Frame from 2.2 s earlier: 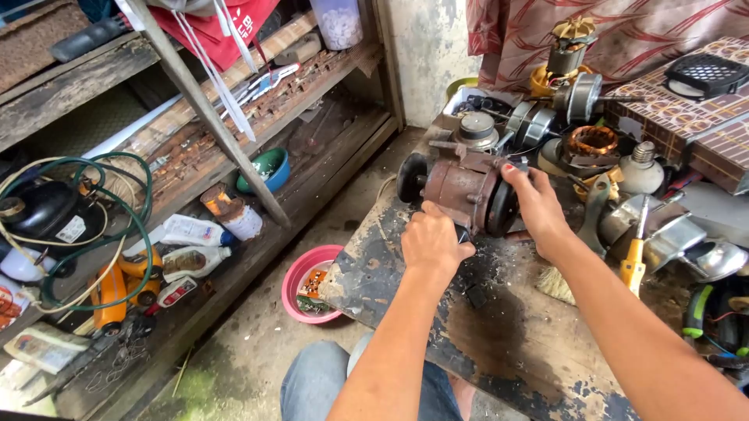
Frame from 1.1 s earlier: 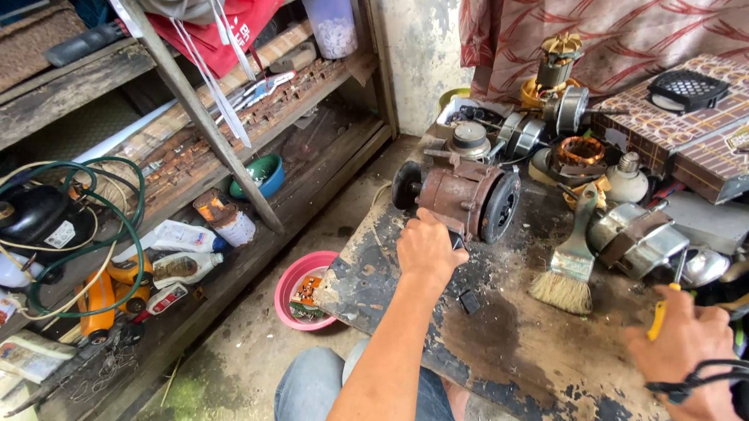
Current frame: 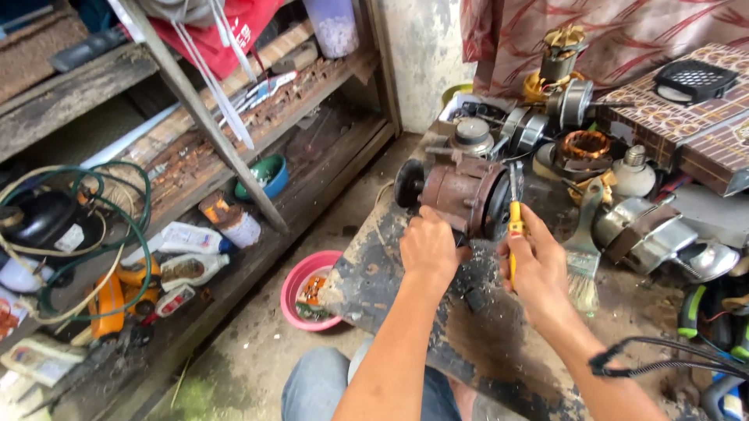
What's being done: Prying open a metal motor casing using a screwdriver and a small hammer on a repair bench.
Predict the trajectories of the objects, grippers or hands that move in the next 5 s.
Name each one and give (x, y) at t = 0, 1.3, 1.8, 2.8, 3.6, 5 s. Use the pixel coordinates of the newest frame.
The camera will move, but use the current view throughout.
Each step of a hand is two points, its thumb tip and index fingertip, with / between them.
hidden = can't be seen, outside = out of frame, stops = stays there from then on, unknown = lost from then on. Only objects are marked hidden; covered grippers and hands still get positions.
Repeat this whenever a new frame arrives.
yellow-handled screwdriver: (516, 223) (523, 206) (527, 198) (527, 232) (544, 215) (531, 223)
rusty metal motor casing with black ends: (458, 195) (456, 196) (465, 198) (462, 197) (464, 194) (473, 194)
left hand: (468, 253)/(429, 222) (468, 254)/(429, 223) (488, 180)/(467, 140) (430, 185)/(416, 177) (449, 121)/(441, 148) (476, 172)/(471, 169)
right hand: (515, 236)/(521, 209) (523, 225)/(529, 193) (531, 219)/(530, 195) (525, 246)/(534, 220) (544, 230)/(547, 205) (534, 244)/(529, 213)

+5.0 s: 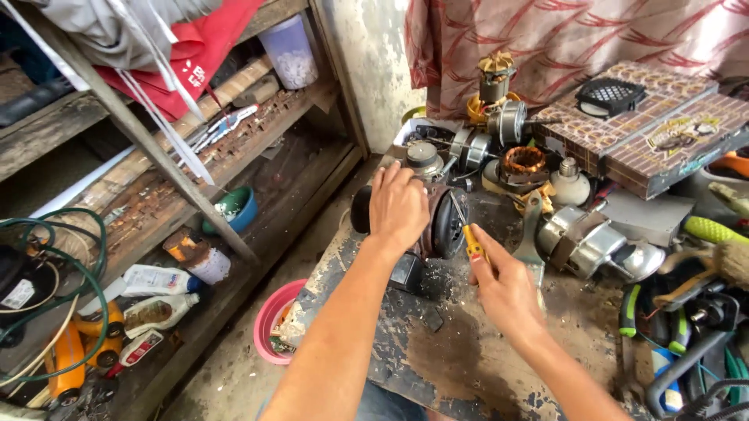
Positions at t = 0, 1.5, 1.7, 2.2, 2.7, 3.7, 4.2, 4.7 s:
yellow-handled screwdriver: (472, 242) (469, 236) (470, 224) (508, 208) (497, 213) (504, 202) (483, 195) (494, 203)
rusty metal motor casing with black ends: (424, 216) (409, 218) stops
left hand: (423, 196)/(419, 192) (429, 233)/(376, 208) stops
right hand: (476, 262)/(471, 232) (475, 250)/(473, 229) (476, 237)/(472, 232) (497, 203)/(508, 204) (481, 205)/(495, 202) (506, 192)/(505, 193) (482, 186)/(487, 183) (497, 197)/(498, 191)

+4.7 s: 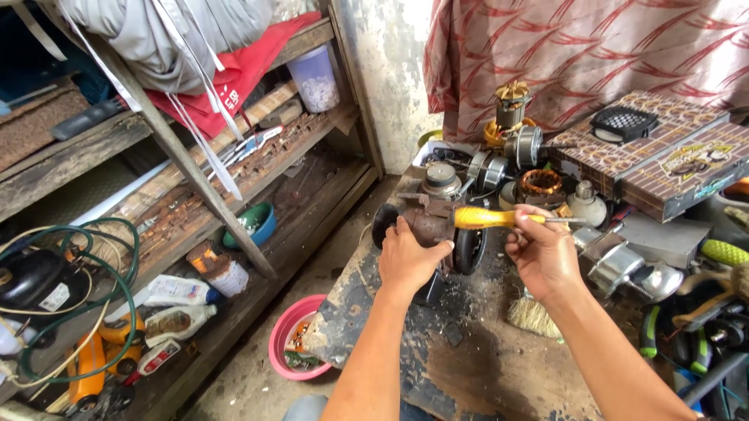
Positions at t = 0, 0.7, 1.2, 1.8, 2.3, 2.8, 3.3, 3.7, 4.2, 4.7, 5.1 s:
yellow-handled screwdriver: (513, 219) (510, 217) (503, 225) (500, 225) (506, 224) (504, 225) (510, 219) (506, 219) (466, 196) (448, 187) (445, 187)
right hand: (516, 213)/(517, 207) (522, 209)/(516, 204) (519, 213)/(515, 211) (522, 214)/(517, 212) (523, 214)/(520, 211) (534, 218)/(525, 215) (543, 217)/(531, 213) (539, 216)/(531, 211) (492, 187)/(486, 184) (464, 172)/(460, 172) (459, 172)/(456, 169)

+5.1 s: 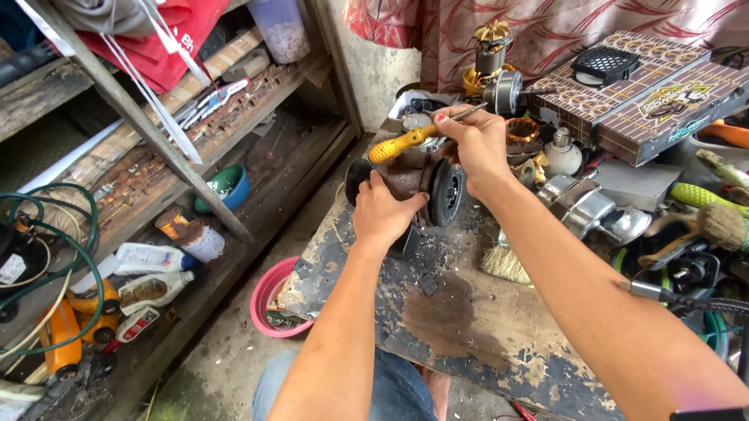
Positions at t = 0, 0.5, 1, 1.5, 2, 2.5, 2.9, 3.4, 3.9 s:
yellow-handled screwdriver: (421, 134) (422, 138) (436, 154) (438, 156) (442, 132) (447, 122) (441, 129) (488, 167) (486, 194)
right hand: (436, 117)/(433, 115) (440, 122)/(436, 120) (450, 136)/(448, 136) (456, 136)/(454, 136) (471, 120)/(468, 115) (487, 111)/(483, 112) (461, 119)/(458, 118) (504, 179)/(497, 170) (496, 203)/(474, 210)

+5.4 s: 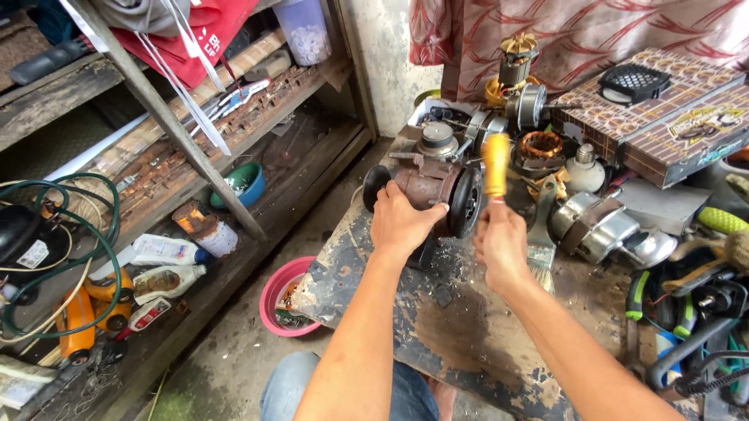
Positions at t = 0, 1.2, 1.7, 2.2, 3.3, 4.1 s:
yellow-handled screwdriver: (496, 193) (482, 200) (484, 201) (496, 197) (487, 194) (476, 199)
right hand: (494, 203)/(484, 217) (485, 208)/(474, 237) (487, 211)/(473, 238) (497, 204)/(484, 230) (489, 206)/(472, 233) (480, 211)/(474, 246)

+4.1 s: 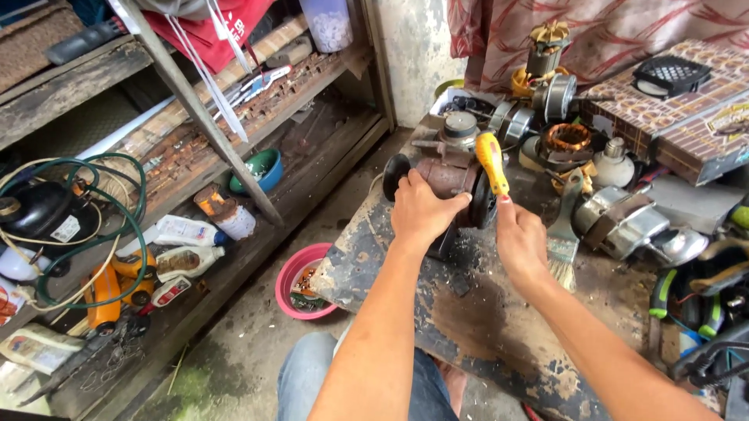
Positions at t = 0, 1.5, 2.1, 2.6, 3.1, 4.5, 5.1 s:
right hand: (504, 201)/(495, 236) (512, 198)/(492, 227) (509, 201)/(505, 240) (504, 209)/(500, 247) (500, 208)/(499, 248) (510, 206)/(505, 247) (510, 208)/(505, 250)

